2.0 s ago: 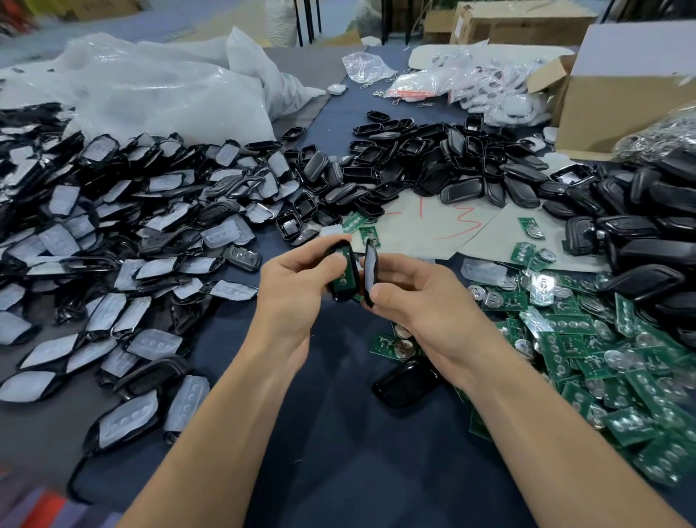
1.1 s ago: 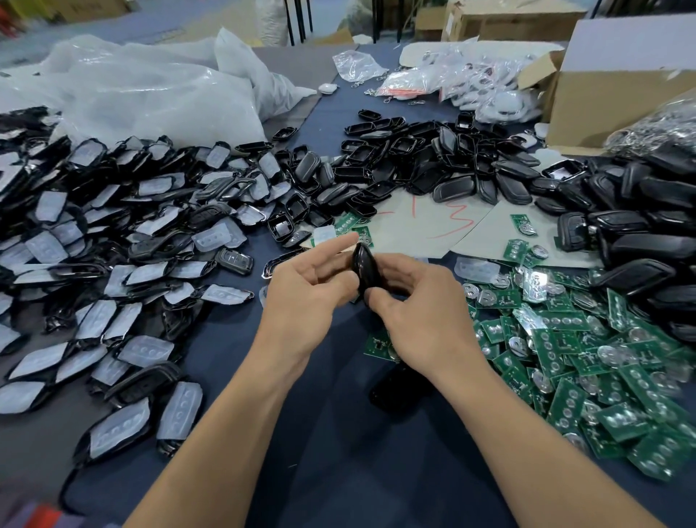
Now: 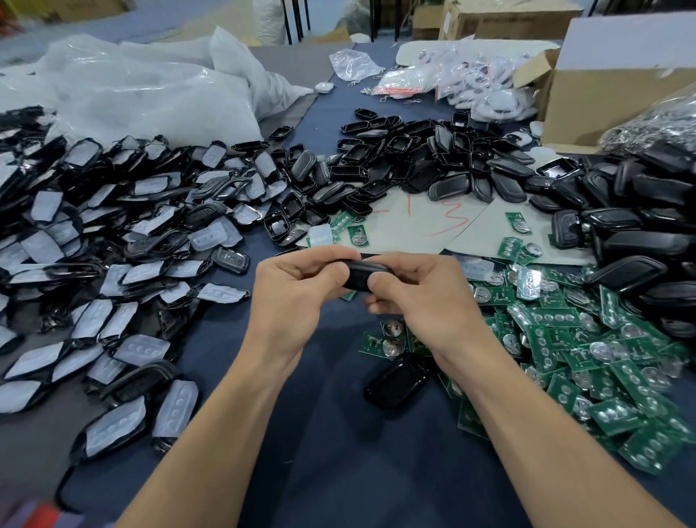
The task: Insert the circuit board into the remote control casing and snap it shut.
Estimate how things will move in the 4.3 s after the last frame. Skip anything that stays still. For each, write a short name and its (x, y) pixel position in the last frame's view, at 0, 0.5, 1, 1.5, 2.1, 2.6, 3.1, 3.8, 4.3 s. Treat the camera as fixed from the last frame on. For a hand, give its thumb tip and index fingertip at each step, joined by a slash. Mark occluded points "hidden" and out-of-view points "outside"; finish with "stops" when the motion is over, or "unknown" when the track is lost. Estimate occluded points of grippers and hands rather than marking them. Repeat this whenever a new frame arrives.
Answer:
black remote casing shell: (449, 186) (449, 186) (449, 186) (449, 186) (449, 186) (412, 222) (369, 260) (321, 244) (325, 249)
green circuit board: hidden hidden hidden hidden (350, 287) (350, 287) (350, 287) (350, 287) (365, 260)
left hand: (346, 269)/(357, 254) (355, 276)/(359, 264) (341, 247)/(371, 255) (309, 236)/(369, 258) (327, 244)/(362, 262) (339, 247)/(365, 263) (375, 267)/(382, 248) (305, 240)/(335, 235) (309, 243)/(334, 244)
right hand: (370, 280)/(353, 266) (366, 286)/(357, 272) (350, 284)/(349, 280) (358, 279)/(352, 285) (457, 210)/(445, 187) (430, 217)/(417, 220) (375, 256)/(361, 272) (390, 287)/(378, 268) (380, 267)/(385, 286)

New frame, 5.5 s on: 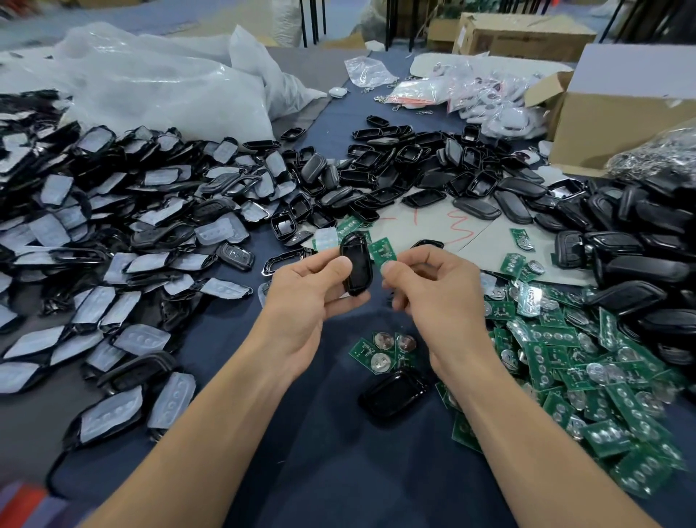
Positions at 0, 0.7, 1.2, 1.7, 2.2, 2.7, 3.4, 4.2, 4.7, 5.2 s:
black remote casing shell: (356, 263) (366, 271) (374, 270) (368, 279) (362, 275) (368, 278) (366, 277) (380, 283) (372, 269) (379, 287)
green circuit board: (383, 254) (387, 272) (380, 274) (375, 284) (367, 279) (371, 281) (369, 278) (383, 284) (375, 268) (383, 286)
left hand: (346, 263)/(352, 257) (357, 277)/(364, 259) (363, 277)/(364, 260) (367, 271)/(370, 264) (358, 270)/(367, 263) (364, 270)/(362, 257) (359, 265)/(359, 262) (377, 294)/(383, 268) (369, 277)/(376, 258) (379, 289)/(397, 286)
right hand: (386, 268)/(392, 275) (392, 276)/(401, 265) (378, 273)/(388, 271) (375, 284)/(381, 279) (371, 275)/(374, 277) (376, 273)/(375, 271) (369, 283)/(366, 280) (394, 274)/(387, 258) (404, 267)/(403, 253) (393, 276)/(390, 268)

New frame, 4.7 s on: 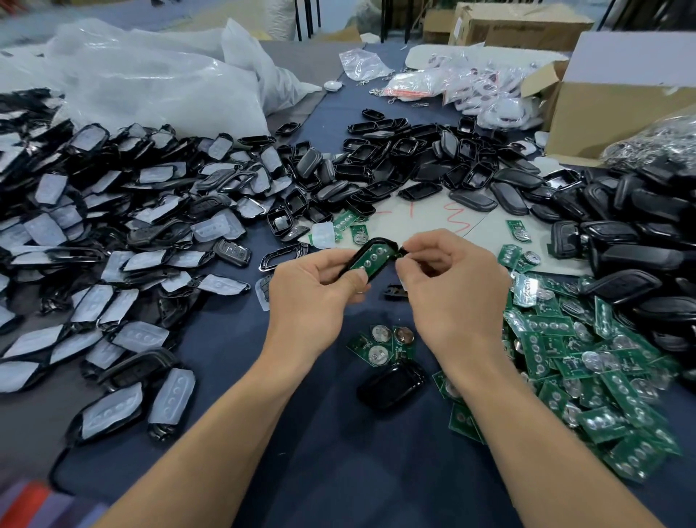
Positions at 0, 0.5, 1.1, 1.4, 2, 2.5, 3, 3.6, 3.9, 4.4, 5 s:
black remote casing shell: (368, 262) (375, 280) (232, 227) (159, 231) (320, 253) (337, 278) (321, 249) (353, 257) (337, 261) (345, 277) (335, 284)
green circuit board: (371, 261) (380, 280) (232, 225) (159, 228) (321, 248) (337, 269) (324, 247) (357, 256) (338, 260) (347, 270) (336, 285)
black remote cover with button pad: (223, 285) (223, 285) (213, 286) (209, 286) (349, 280) (366, 295) (357, 257) (381, 261) (387, 255) (373, 273) (374, 271)
left hand: (365, 271)/(372, 251) (375, 283)/(393, 279) (240, 233)/(235, 211) (170, 237)/(159, 228) (321, 260)/(317, 243) (358, 281)/(357, 257) (340, 255)/(341, 230) (353, 266)/(366, 237) (336, 260)/(335, 228) (343, 273)/(353, 241) (333, 262)/(342, 251)
right hand: (400, 260)/(399, 246) (389, 269)/(386, 261) (314, 272)/(293, 267) (223, 293)/(227, 280) (358, 299)/(361, 314) (367, 310)/(368, 288) (366, 257)/(345, 288) (385, 251)/(371, 266) (384, 256)/(372, 260) (353, 283)/(353, 271) (358, 270)/(361, 267)

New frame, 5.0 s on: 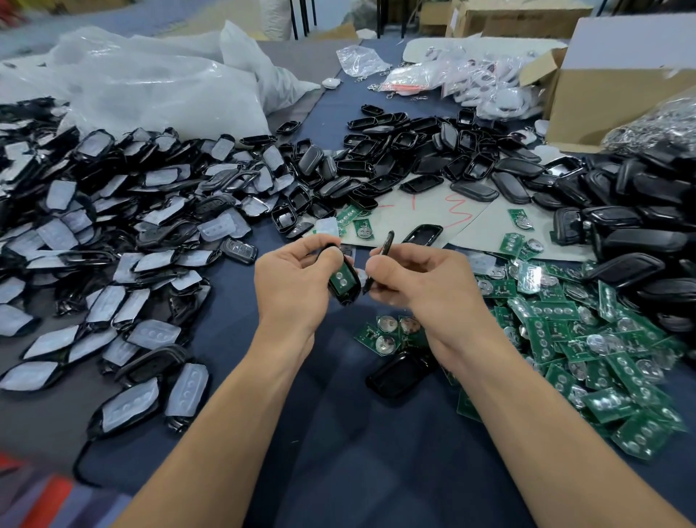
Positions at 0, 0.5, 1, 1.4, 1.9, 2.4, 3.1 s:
black remote casing shell: (340, 277) (357, 272) (372, 274) (363, 269) (371, 275) (367, 257) (397, 256)
black remote cover with button pad: (378, 261) (366, 271) (378, 273) (366, 265) (374, 269) (370, 256) (397, 253)
left hand: (338, 255)/(346, 245) (341, 251)/(363, 243) (361, 263)/(378, 252) (344, 253)/(360, 245) (357, 257)/(376, 248) (365, 243)/(384, 241) (313, 229)/(357, 239)
right hand: (363, 262)/(365, 258) (353, 285)/(356, 265) (358, 274)/(365, 256) (370, 268)/(361, 248) (374, 273)/(361, 260) (372, 267)/(369, 257) (404, 253)/(393, 256)

